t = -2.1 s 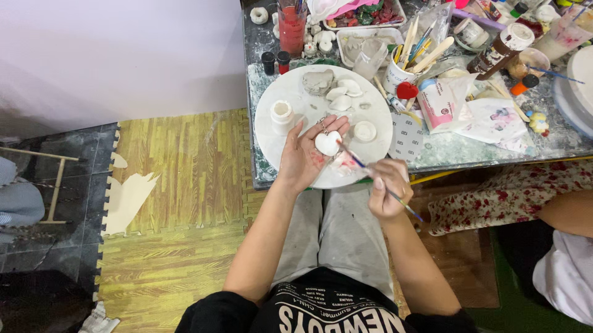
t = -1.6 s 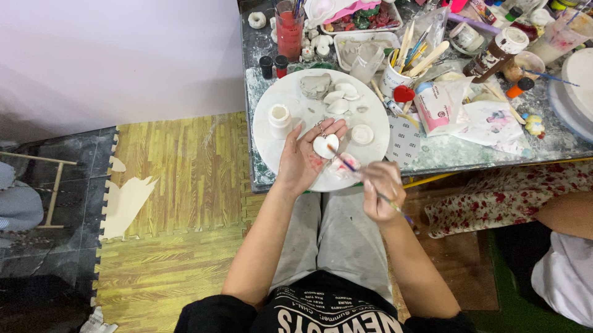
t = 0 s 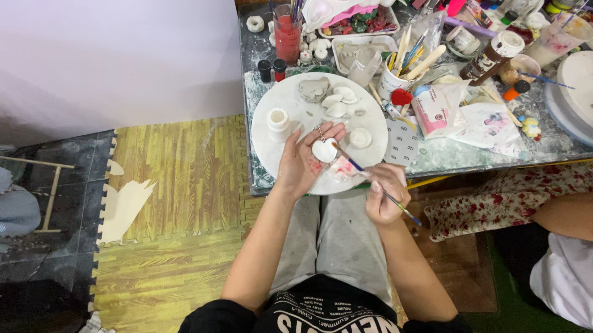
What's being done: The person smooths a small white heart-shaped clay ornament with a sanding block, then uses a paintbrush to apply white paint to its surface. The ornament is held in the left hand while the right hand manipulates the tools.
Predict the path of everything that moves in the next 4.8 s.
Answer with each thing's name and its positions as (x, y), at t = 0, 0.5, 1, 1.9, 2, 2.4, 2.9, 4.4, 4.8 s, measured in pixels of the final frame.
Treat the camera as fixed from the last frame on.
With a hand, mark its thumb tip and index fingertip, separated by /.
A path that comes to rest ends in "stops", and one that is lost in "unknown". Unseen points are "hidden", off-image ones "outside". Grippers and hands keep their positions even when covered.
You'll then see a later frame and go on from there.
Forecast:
thin blue-handled paintbrush: (376, 184) (375, 179) (371, 190) (378, 200) (381, 190) (376, 196) (385, 192) (376, 187) (383, 192)
left hand: (299, 127)/(332, 123) (299, 127)/(333, 123) (298, 127)/(332, 123) (298, 128)/(331, 124) (299, 128)/(332, 125) (299, 128)/(332, 124) (300, 128)/(332, 124) (301, 130)/(331, 124) (309, 133)/(332, 125)
right hand: (372, 179)/(367, 176) (372, 177)/(368, 175) (368, 182)/(363, 182) (374, 191)/(367, 188) (378, 186)/(371, 183) (374, 186)/(365, 183) (382, 182)/(373, 179) (373, 183)/(366, 179) (380, 187)/(372, 183)

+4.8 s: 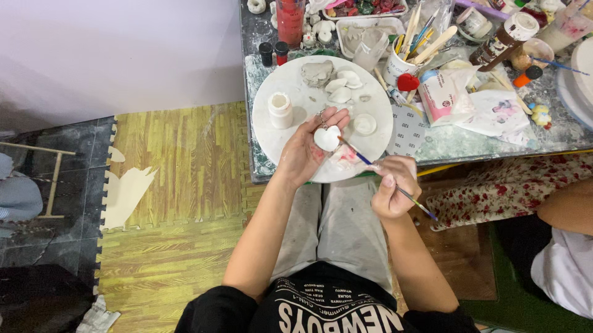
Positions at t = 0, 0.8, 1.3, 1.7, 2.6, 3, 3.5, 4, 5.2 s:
thin blue-handled paintbrush: (387, 179) (381, 182) (379, 177) (378, 177) (387, 168) (391, 168) (377, 172) (378, 170) (368, 180)
right hand: (384, 173)/(376, 169) (375, 171)/(367, 169) (372, 166)/(365, 164) (371, 165)/(363, 164) (382, 159)/(375, 158) (387, 158)/(378, 156) (372, 165)/(369, 163) (375, 161)/(369, 159) (362, 166)/(357, 168)

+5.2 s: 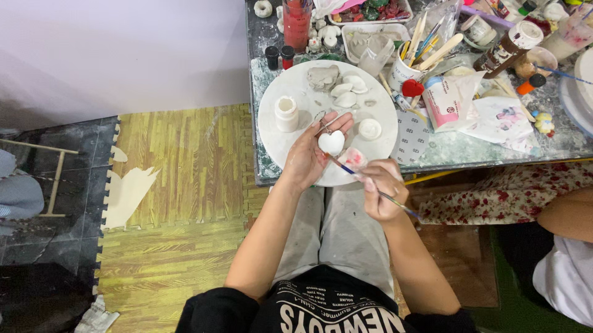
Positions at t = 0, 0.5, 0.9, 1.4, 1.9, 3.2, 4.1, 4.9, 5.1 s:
thin blue-handled paintbrush: (372, 186) (382, 183) (386, 183) (393, 183) (386, 175) (397, 146) (399, 144) (374, 175) (391, 184)
right hand: (367, 172)/(361, 173) (373, 170)/(367, 170) (378, 168)/(371, 169) (382, 173)/(376, 174) (386, 167)/(380, 169) (401, 139)/(399, 143) (398, 135)/(398, 141) (368, 173)/(373, 173) (377, 172)/(379, 176)

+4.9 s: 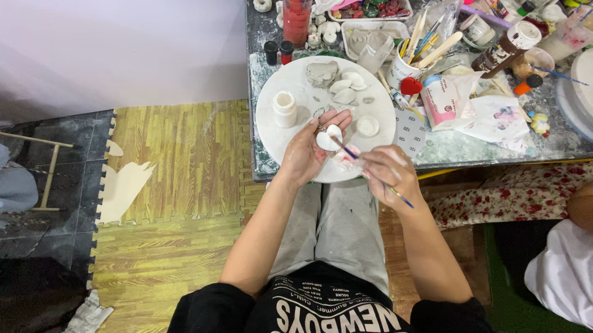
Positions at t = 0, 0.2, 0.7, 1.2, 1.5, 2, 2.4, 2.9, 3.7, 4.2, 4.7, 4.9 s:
thin blue-handled paintbrush: (372, 171) (388, 180) (391, 167) (383, 163) (398, 165) (398, 162) (389, 182) (403, 174) (414, 167) (359, 171) (364, 168) (360, 177)
right hand: (365, 169)/(370, 169) (374, 169)/(376, 172) (378, 159)/(381, 160) (376, 159)/(377, 161) (388, 158)/(384, 160) (395, 157)/(391, 157) (386, 176)/(383, 175) (393, 166)/(392, 165) (413, 160)/(413, 162) (350, 166)/(352, 166) (354, 162)/(355, 162) (351, 167)/(356, 172)

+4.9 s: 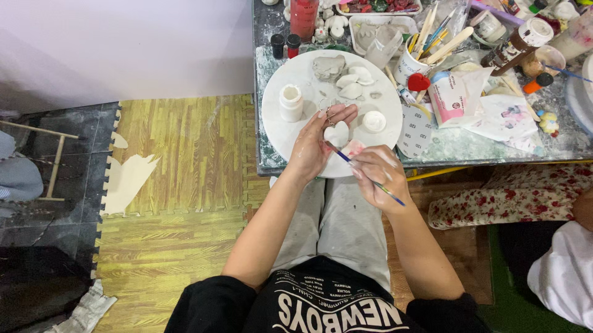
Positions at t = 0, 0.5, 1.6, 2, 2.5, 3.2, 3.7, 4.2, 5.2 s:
thin blue-handled paintbrush: (365, 173) (366, 177) (402, 180) (423, 172) (372, 165) (408, 163) (383, 168) (385, 164) (411, 150)
right hand: (356, 163)/(360, 167) (360, 171)/(363, 171) (392, 174)/(393, 173) (415, 166)/(413, 166) (362, 160)/(365, 159) (398, 156)/(397, 158) (374, 158)/(377, 158) (378, 154)/(380, 155) (406, 137)/(405, 141)

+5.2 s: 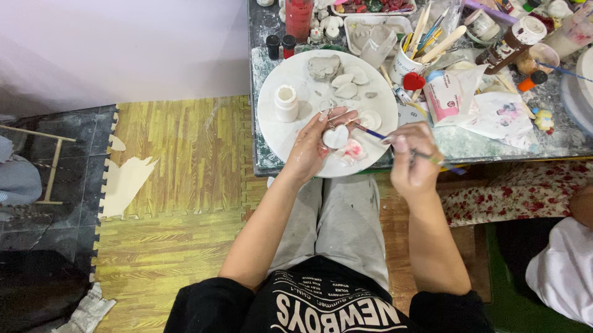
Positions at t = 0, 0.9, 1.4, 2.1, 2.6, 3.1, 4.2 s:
thin blue-handled paintbrush: (406, 148) (401, 105) (401, 99) (403, 99) (421, 114) (418, 141) (407, 164)
left hand: (323, 114)/(345, 109) (334, 122)/(355, 123) (332, 122)/(353, 124) (327, 115)/(352, 116) (321, 113)/(345, 114) (315, 111)/(339, 108) (314, 110)/(337, 105)
right hand: (400, 135)/(400, 139) (396, 97)/(394, 108) (389, 95)/(389, 105) (396, 94)/(393, 105) (419, 106)/(414, 113) (419, 133)/(415, 135) (406, 156)/(403, 159)

